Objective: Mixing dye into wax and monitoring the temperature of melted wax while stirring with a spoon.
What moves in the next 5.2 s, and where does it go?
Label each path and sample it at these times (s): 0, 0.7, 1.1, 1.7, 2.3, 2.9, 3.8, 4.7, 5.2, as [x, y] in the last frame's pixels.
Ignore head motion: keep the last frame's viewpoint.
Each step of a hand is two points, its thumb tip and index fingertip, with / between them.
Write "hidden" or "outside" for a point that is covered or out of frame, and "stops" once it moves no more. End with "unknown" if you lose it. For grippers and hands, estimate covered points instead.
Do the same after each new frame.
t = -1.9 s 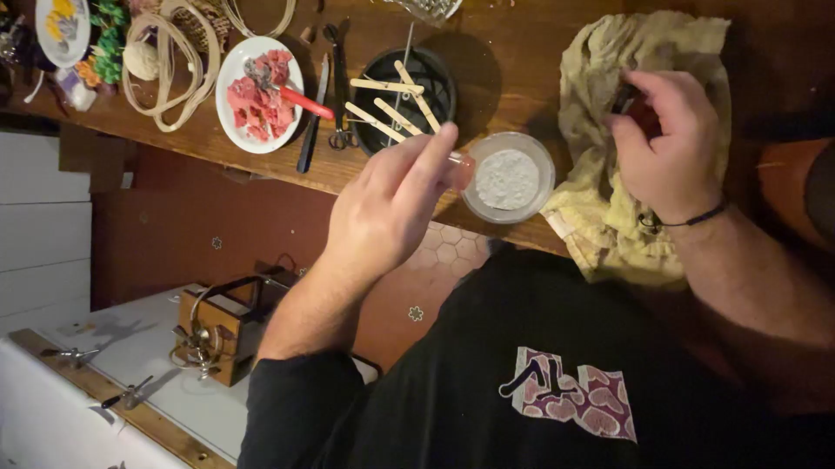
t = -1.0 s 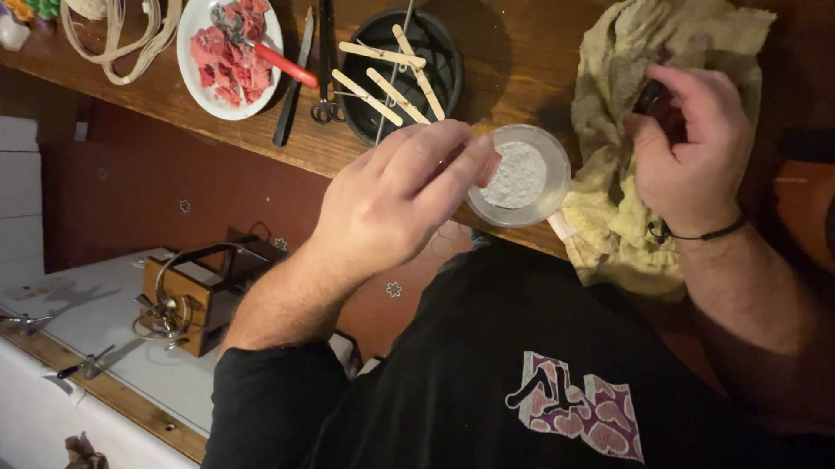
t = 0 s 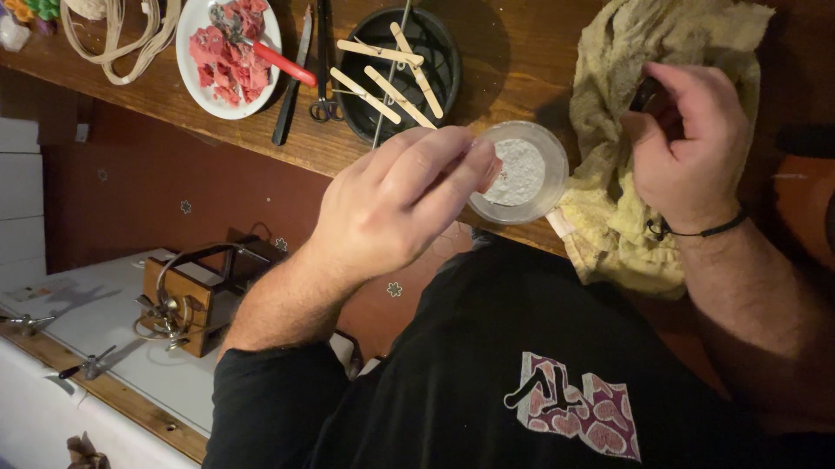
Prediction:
small clear vial of red dye: [488, 173] [490, 181] [497, 178] [489, 165] [495, 183] [491, 165] [490, 171] [470, 161] [507, 168]
left hand: [483, 169]/[481, 143] [476, 171]/[487, 144] [482, 170]/[487, 141] [458, 146]/[485, 122] [488, 177]/[490, 152] [483, 157]/[487, 128] [468, 154]/[495, 137] [477, 149]/[480, 128] [465, 170]/[509, 143]

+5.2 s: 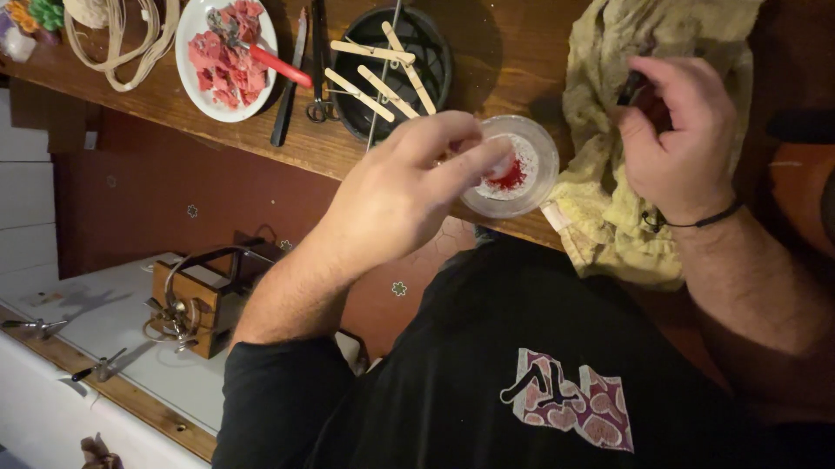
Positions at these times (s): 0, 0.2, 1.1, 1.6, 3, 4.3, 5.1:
small clear vial of red dye: [497, 160] [495, 165] [490, 170] [491, 168] [381, 275] [342, 159] outside
small black vial cap: [631, 89] [623, 120] [451, 196] [455, 201] hidden hidden outside
left hand: [457, 164]/[497, 135] [485, 168]/[494, 143] [490, 181]/[482, 82] [488, 180]/[483, 90] [396, 272]/[409, 264] [315, 269]/[320, 205] [258, 100]/[264, 88]
right hand: [631, 108]/[634, 62] [631, 124]/[648, 96] [542, 167]/[493, 182] [540, 174]/[493, 183] [398, 300]/[375, 288] [346, 164]/[381, 161] unknown

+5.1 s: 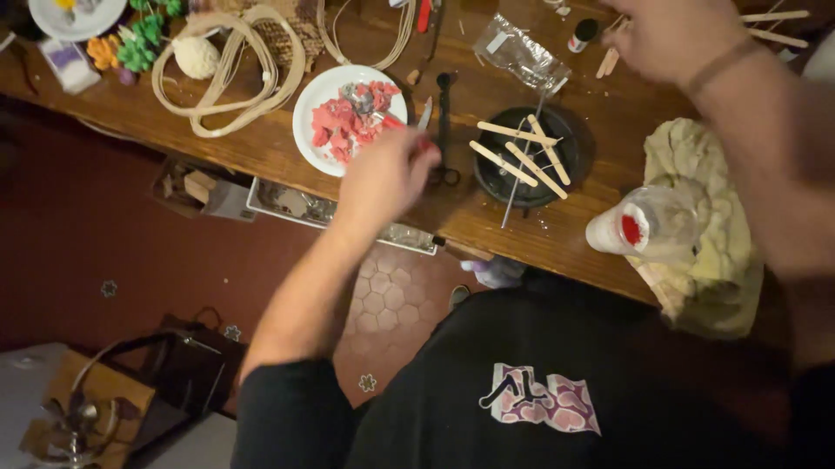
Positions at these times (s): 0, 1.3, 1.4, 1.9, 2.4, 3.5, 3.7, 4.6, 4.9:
wooden-handled fork: hidden [651, 200] [700, 215] [777, 326] [691, 288] [763, 278] [804, 263] [707, 211] [693, 224]
left hand: [432, 152]/[428, 144] [625, 250]/[619, 253] [663, 293]/[654, 281] [700, 370]/[703, 361] [621, 323]/[625, 315] [629, 297]/[598, 249] [638, 290]/[605, 203] [611, 261]/[616, 202] [612, 259]/[617, 202]

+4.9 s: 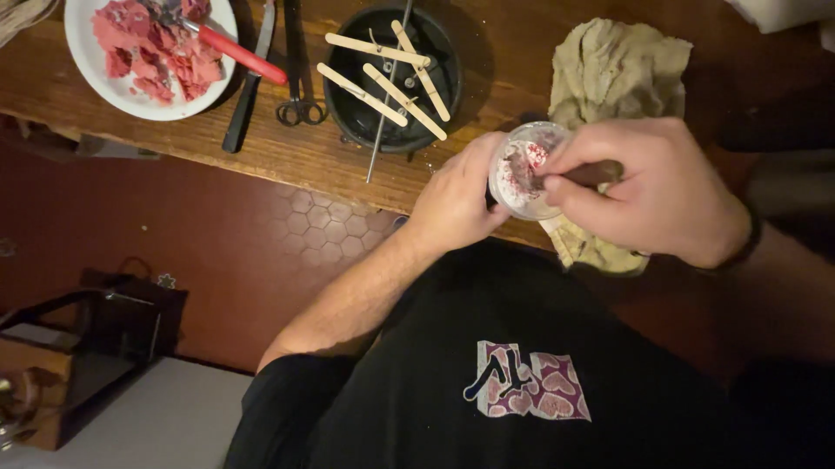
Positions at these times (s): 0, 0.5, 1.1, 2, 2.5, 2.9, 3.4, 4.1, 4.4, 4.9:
clear plastic cup of powder: [532, 171] [538, 171] [536, 172] [535, 172] [537, 168] [536, 173] [533, 182] [529, 186] [528, 188] [527, 202]
wooden-handled fork: [569, 176] [579, 171] [563, 157] [574, 178] [565, 156] [571, 180] [579, 174] [595, 189] [577, 190] [591, 227]
left hand: [505, 205]/[508, 138] [506, 205]/[512, 142] [505, 205]/[513, 144] [502, 206]/[512, 143] [508, 199]/[512, 146] [504, 201]/[510, 154] [512, 202]/[514, 155] [517, 212]/[516, 151] [517, 207]/[517, 156] [512, 195]/[513, 151]
right hand: [548, 183]/[550, 168] [559, 183]/[559, 172] [547, 168]/[544, 160] [562, 177]/[557, 173] [553, 156]/[549, 151] [550, 182]/[549, 175] [569, 175]/[563, 177] [593, 194]/[581, 193] [577, 191]/[575, 192] [577, 218]/[576, 221]

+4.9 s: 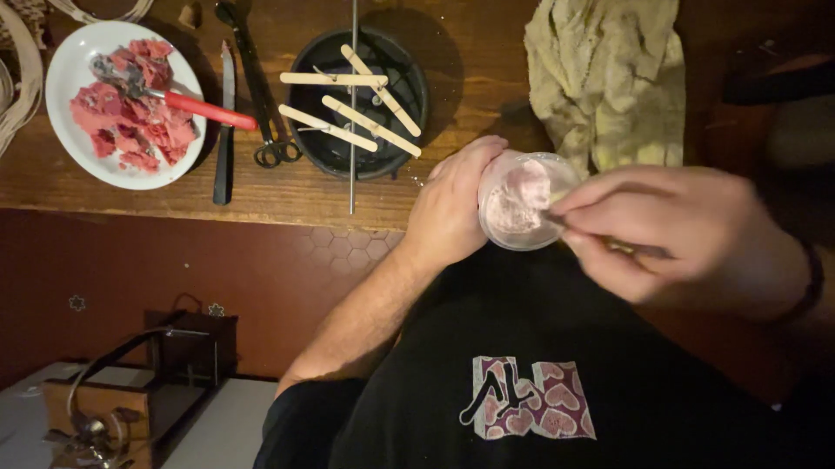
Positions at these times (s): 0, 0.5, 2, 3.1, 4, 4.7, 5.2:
clear plastic cup of powder: [526, 199] [527, 202] [535, 193] [540, 161] [595, 91] [597, 100] [598, 116]
wooden-handled fork: [587, 232] [578, 246] [593, 217] [602, 157] [666, 80] [670, 92] [646, 107]
left hand: [509, 194]/[502, 147] [509, 202]/[499, 149] [510, 200]/[500, 145] [523, 218]/[503, 143] [493, 89]/[574, 94] [494, 91]/[584, 104] [502, 98]/[577, 90]
right hand: [570, 224]/[570, 228] [563, 243]/[566, 241] [576, 222]/[582, 225] [624, 139]/[627, 123] [754, 44]/[768, 4] [772, 46]/[768, 25] [737, 67]/[725, 52]

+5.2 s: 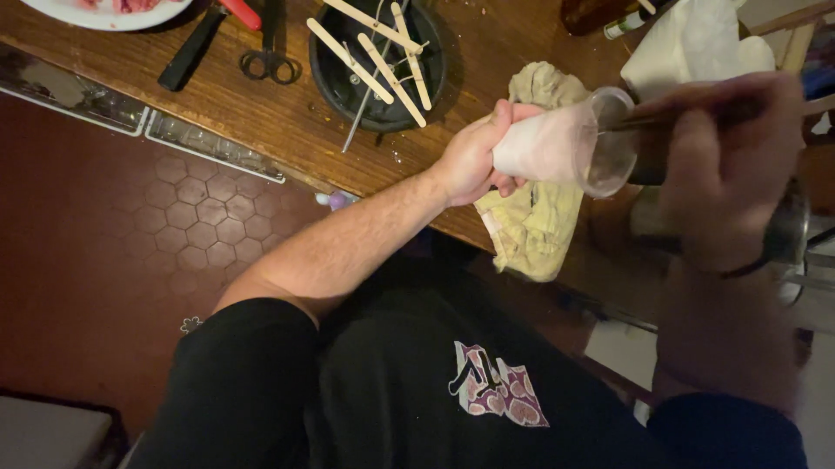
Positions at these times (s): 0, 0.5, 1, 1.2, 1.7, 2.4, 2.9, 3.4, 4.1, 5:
clear plastic cup of powder: [565, 145] [560, 149] [562, 155] [560, 152] [547, 167] [554, 154] stops
wooden-handled fork: [639, 122] [623, 163] [630, 186] [623, 178] [608, 193] [625, 176] [607, 189] [606, 200] [605, 194] [609, 168]
left hand: [504, 104]/[553, 123] [499, 99]/[542, 117] [510, 116]/[539, 102] [504, 124]/[536, 101] [503, 110]/[528, 112] [504, 116]/[532, 112] [495, 127]/[531, 116] [492, 131]/[527, 120] [488, 129]/[523, 116] [493, 107]/[522, 111]
right hand: [697, 111]/[701, 95] [649, 164]/[666, 150] [675, 206]/[703, 198] [662, 205]/[686, 207] [643, 205]/[660, 203] [668, 202]/[692, 200] [634, 200]/[655, 203] [636, 204]/[651, 201] [639, 189]/[661, 189] [643, 176]/[667, 173]

